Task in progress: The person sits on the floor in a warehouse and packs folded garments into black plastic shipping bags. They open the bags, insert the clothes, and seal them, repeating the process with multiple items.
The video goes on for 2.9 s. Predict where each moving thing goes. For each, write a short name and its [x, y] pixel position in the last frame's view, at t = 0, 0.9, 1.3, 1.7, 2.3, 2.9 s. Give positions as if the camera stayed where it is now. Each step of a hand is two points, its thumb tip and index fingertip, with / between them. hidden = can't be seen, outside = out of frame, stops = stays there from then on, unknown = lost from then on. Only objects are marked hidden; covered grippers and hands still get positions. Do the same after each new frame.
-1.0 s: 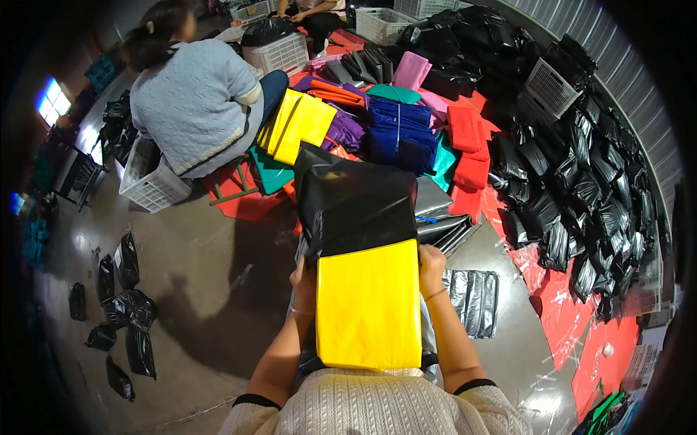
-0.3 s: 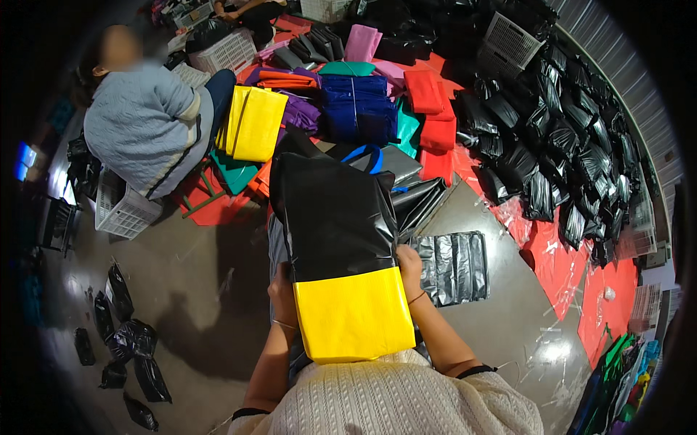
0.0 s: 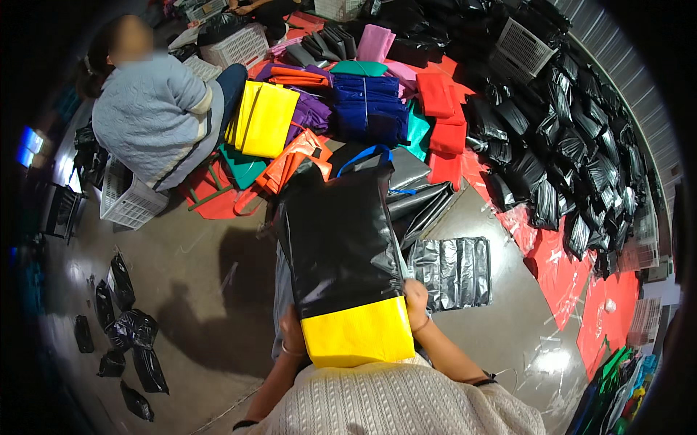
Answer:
black plastic shipping bag: [340, 241] [325, 178] [322, 211] [330, 244] [328, 217] [318, 218]
folded yellow fabric bundle: [356, 326] [316, 107] [317, 124] [333, 163] [313, 123] [297, 144]
left hand: [309, 312]/[299, 305] [254, 144]/[261, 138] [249, 157]/[254, 158] [270, 206]/[265, 189] [245, 156]/[248, 159] [199, 208]/[206, 163]
right hand: [394, 291]/[403, 292] [363, 101]/[353, 103] [380, 123]/[369, 124] [396, 169]/[388, 160] [411, 121]/[400, 114] [451, 143]/[430, 106]

